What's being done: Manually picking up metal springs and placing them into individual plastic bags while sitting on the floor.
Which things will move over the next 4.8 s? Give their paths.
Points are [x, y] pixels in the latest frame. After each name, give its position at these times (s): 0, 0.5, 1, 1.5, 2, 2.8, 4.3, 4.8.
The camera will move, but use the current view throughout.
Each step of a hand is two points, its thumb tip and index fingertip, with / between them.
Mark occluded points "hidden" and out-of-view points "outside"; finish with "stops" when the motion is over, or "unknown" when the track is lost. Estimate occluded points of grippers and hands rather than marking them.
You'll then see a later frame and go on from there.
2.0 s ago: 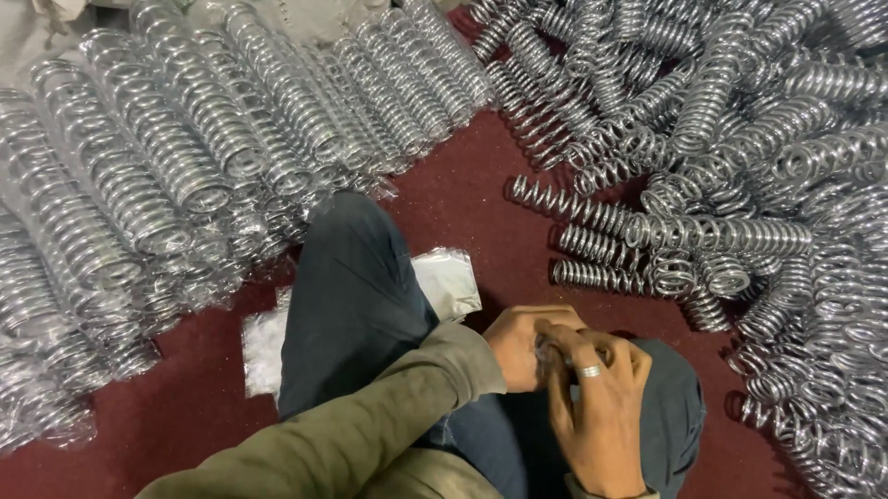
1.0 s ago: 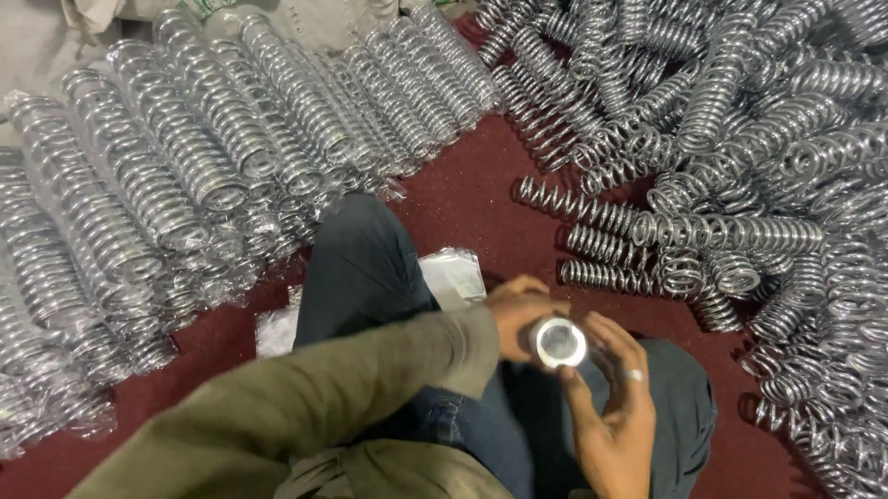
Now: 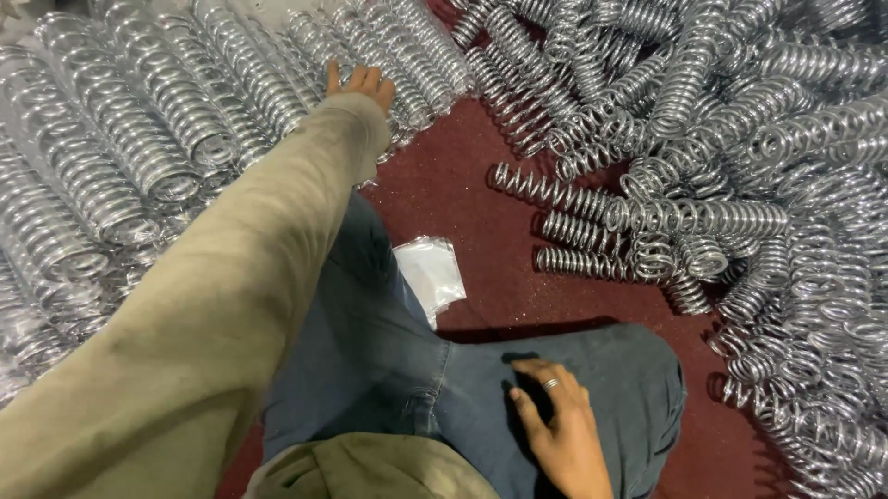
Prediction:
metal coil spring: [649, 256] [649, 256] [633, 242] [623, 253] [498, 289] [506, 284] [513, 290] [509, 268]
clear plastic bag: hidden hidden hidden [427, 273] [440, 224] [474, 416] [547, 295] [527, 255]
left hand: [368, 142]/[387, 86] [371, 158]/[395, 84] [415, 257]/[402, 242] [413, 237]/[417, 235] [427, 189]/[453, 176] [505, 378]/[511, 385] [469, 276]/[485, 253] [489, 295]/[484, 262]
right hand: [514, 393]/[513, 370] [564, 309]/[580, 291] [605, 241]/[651, 224] [610, 231]/[642, 231] [490, 263]/[522, 256] [555, 345]/[546, 368] [525, 303]/[537, 282] [486, 315]/[496, 288]

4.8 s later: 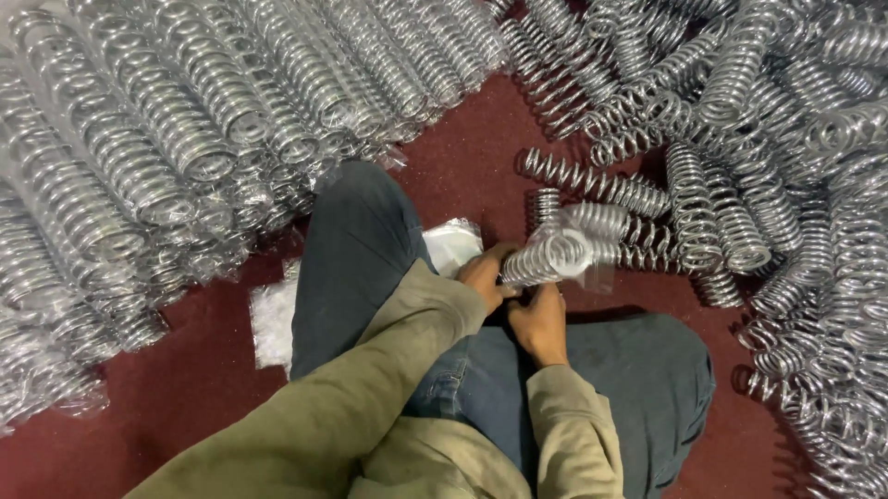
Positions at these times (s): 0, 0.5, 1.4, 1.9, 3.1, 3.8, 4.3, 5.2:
metal coil spring: [545, 259] [524, 299] [516, 270] [356, 30] [370, 48] stops
clear plastic bag: [572, 249] [519, 289] [522, 270] [358, 30] [370, 48] stops
metal coil spring: [545, 219] [545, 219] [545, 219] [545, 219] [543, 261] [553, 250] stops
clear plastic bag: hidden hidden hidden hidden [458, 250] [521, 240] [522, 340] [510, 326]
left hand: [521, 285]/[516, 251] [517, 321]/[514, 267] [531, 293]/[536, 251] [408, 154]/[399, 57] [442, 238]/[441, 219] [516, 217]/[536, 206] [526, 289]/[533, 279] [551, 238]/[544, 253]
right hand: [516, 304]/[525, 277] [557, 274]/[552, 262] [566, 327]/[598, 306] [555, 348]/[560, 339] [544, 225]/[562, 244] [552, 267]/[596, 236] [577, 295]/[576, 298] [587, 262]/[586, 271]

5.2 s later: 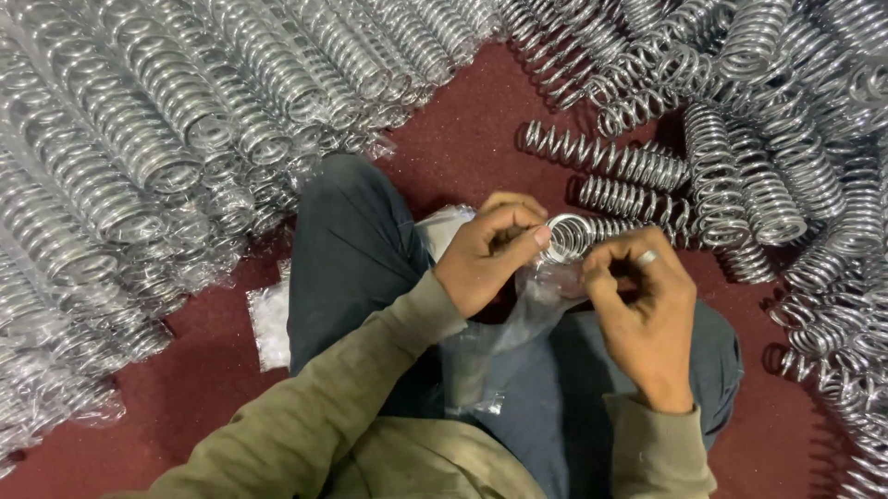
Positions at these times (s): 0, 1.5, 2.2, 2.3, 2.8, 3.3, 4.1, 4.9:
metal coil spring: [558, 240] [540, 192] [537, 340] [533, 345] [505, 294] [267, 27] [275, 55] [275, 55]
clear plastic bag: [506, 330] [545, 178] [534, 349] [531, 353] [506, 302] [266, 27] [275, 55] [275, 55]
metal coil spring: [713, 173] [713, 173] [713, 173] [713, 173] [713, 173] [713, 173] [715, 161] [553, 270]
left hand: [547, 233]/[541, 248] [544, 251]/[507, 224] [582, 331]/[566, 332] [560, 338]/[567, 323] [521, 302]/[526, 261] [385, 131]/[360, 52] [460, 245]/[445, 210] [465, 231]/[449, 208]
right hand: [589, 256]/[589, 266] [497, 291]/[533, 247] [548, 328]/[579, 305] [546, 328]/[570, 273] [534, 343]/[537, 294] [525, 383]/[524, 359] [693, 220]/[723, 185] [545, 248]/[570, 240]

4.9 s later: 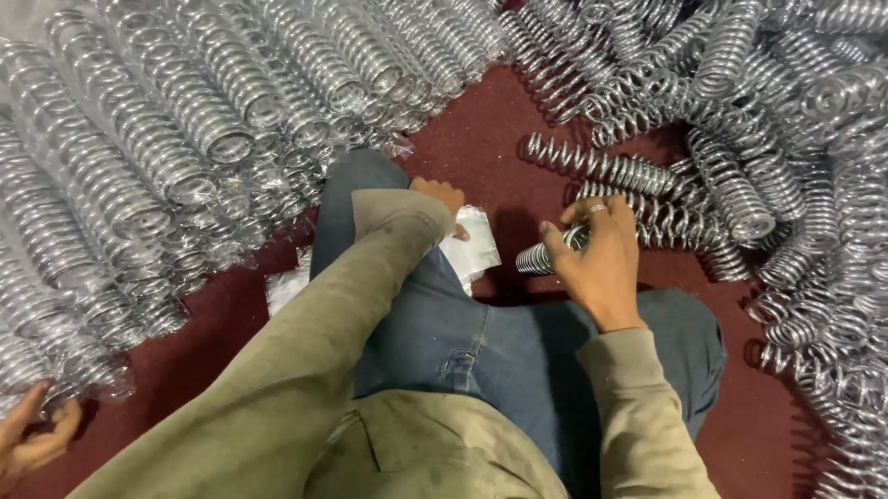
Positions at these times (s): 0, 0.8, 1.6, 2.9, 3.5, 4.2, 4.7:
metal coil spring: [551, 252] [563, 249] [563, 249] [556, 266] [532, 213] [545, 250] [546, 287]
clear plastic bag: [468, 238] [540, 266] [515, 328] [550, 266] [534, 204] [553, 244] [546, 282]
left hand: [466, 233]/[451, 212] [531, 238]/[532, 224] [544, 245]/[547, 267] [511, 266]/[530, 242] [537, 274]/[512, 226] [557, 282]/[550, 223] [580, 296]/[583, 278]
right hand: [544, 232]/[565, 225] [563, 247]/[571, 244] [584, 289]/[581, 292] [540, 301]/[552, 277] [535, 281]/[543, 237] [587, 248]/[588, 246] [568, 280]/[571, 284]

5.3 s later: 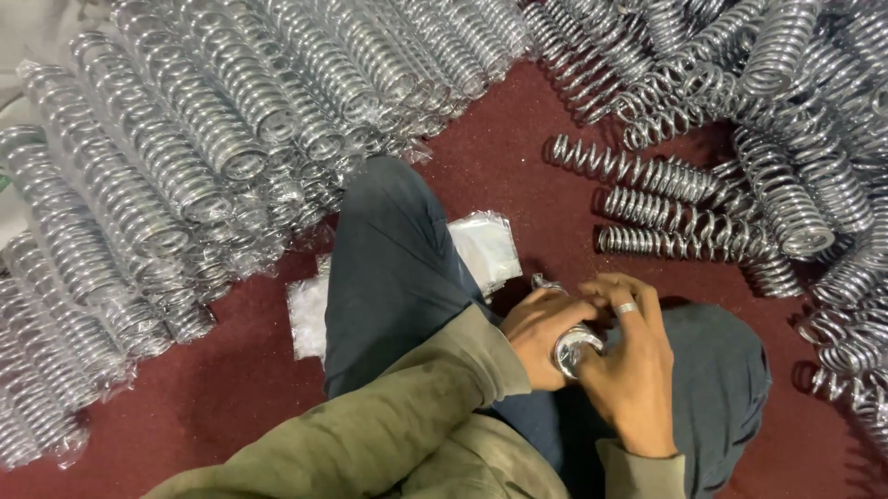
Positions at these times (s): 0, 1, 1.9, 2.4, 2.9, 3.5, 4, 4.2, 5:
metal coil spring: [569, 344] [248, 46] [302, 64] stops
clear plastic bag: [572, 347] [249, 46] [302, 64] stops
metal coil spring: [633, 169] [633, 169] [612, 163] [576, 270] [592, 268] [603, 266] stops
clear plastic bag: hidden hidden hidden [486, 245] [500, 201] [560, 408] [541, 376] [611, 337] [681, 277]
left hand: [589, 353]/[605, 317] [346, 137]/[323, 58] [468, 213]/[453, 211] [476, 216]/[472, 216] [503, 185]/[495, 183] [589, 344]/[600, 332] [580, 265]/[584, 283] [593, 243]/[591, 254] [551, 250]/[554, 262]
right hand: [596, 355]/[585, 292] [548, 335]/[544, 327] [636, 192]/[648, 214] [552, 264]/[596, 242] [558, 265]/[620, 222] [609, 335]/[618, 344] [625, 301]/[623, 309] [648, 258]/[640, 263] [581, 273]/[591, 269]

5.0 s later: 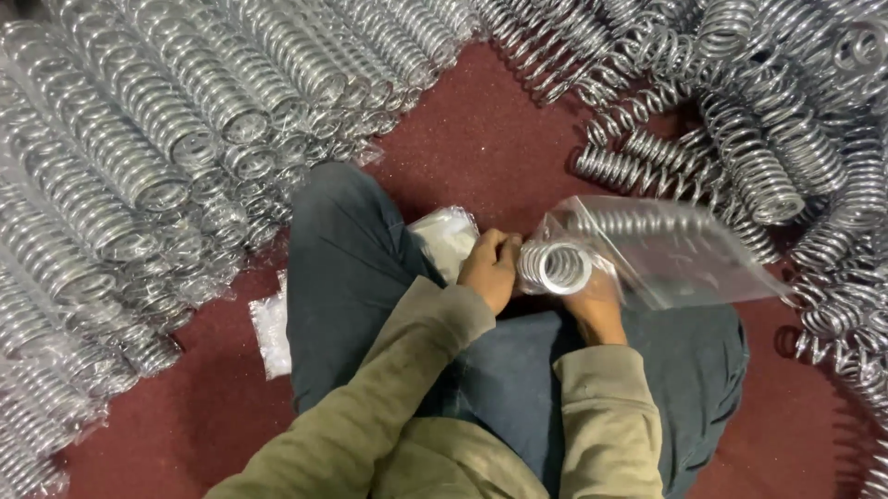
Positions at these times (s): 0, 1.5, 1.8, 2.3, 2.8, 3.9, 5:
clear plastic bag: [645, 252] [581, 261] [580, 256] [588, 241] [409, 405] [519, 349] [546, 270]
left hand: [512, 238]/[518, 249] [508, 244]/[510, 255] [507, 244]/[509, 254] [503, 235]/[501, 247] [536, 289]/[538, 290] [526, 255]/[527, 270] [503, 243]/[491, 248]
right hand: [545, 258]/[557, 252] [549, 284]/[562, 275] [539, 282]/[558, 274] [626, 245]/[632, 239] [752, 476]/[723, 300] [588, 284]/[582, 291] [528, 264]/[540, 249]

